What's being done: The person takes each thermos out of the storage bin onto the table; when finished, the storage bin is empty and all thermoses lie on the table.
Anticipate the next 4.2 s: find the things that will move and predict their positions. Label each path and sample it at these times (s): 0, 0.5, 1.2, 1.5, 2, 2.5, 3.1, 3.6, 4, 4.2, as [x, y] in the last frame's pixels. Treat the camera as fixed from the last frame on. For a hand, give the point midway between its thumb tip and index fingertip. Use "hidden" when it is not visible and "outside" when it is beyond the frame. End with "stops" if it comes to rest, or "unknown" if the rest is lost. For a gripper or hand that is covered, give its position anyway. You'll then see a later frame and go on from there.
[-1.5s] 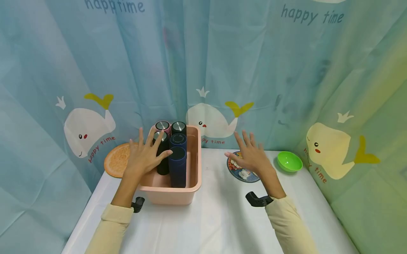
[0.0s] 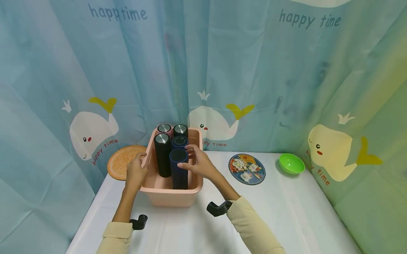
navy blue thermos: [179, 169] [179, 169] [180, 169] [179, 169] [179, 170] [179, 170] [177, 169] [181, 162] [189, 147] [196, 140]
right hand: [190, 156] [187, 157] [186, 157] [186, 157] [185, 160] [184, 161] [183, 157] [189, 146] [197, 130] [205, 123]

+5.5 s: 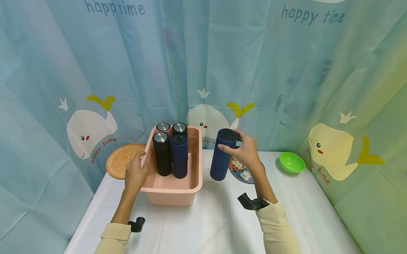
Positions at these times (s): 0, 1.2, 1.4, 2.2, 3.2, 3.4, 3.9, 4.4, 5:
navy blue thermos: [223, 155] [217, 167] [217, 167] [217, 167] [217, 167] [217, 168] [216, 164] stops
right hand: [233, 139] [225, 154] [226, 154] [226, 154] [225, 152] [224, 151] [220, 142] [208, 132] [192, 135]

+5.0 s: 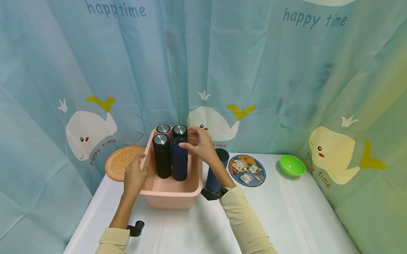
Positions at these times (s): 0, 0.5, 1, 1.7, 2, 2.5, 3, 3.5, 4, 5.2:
right hand: [193, 137] [190, 141] [191, 143] [188, 145] [188, 145] [187, 146] [187, 147] [188, 147] [188, 147] [188, 138]

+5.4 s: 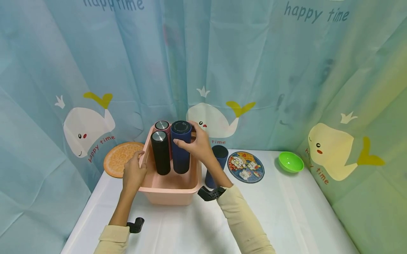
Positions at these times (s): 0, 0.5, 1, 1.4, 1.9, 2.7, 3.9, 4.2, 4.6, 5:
navy blue thermos: [181, 147] [182, 146] [189, 144] [201, 144] [215, 148] [231, 162] [233, 169] stops
right hand: [188, 132] [189, 128] [198, 123] [212, 123] [226, 129] [241, 147] [244, 156] stops

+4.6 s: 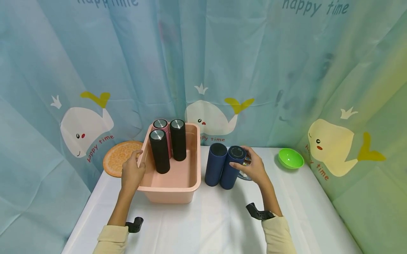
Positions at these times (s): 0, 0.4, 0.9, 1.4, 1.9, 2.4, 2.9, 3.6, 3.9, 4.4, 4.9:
right hand: [243, 156] [244, 156] [245, 154] [246, 154] [247, 152] [246, 144] [235, 134] [197, 142] [190, 147] [182, 150] [177, 146]

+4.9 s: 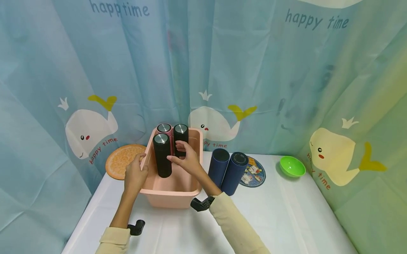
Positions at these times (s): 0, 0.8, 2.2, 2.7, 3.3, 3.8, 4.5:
right hand: [181, 150] [175, 146] [172, 146] stops

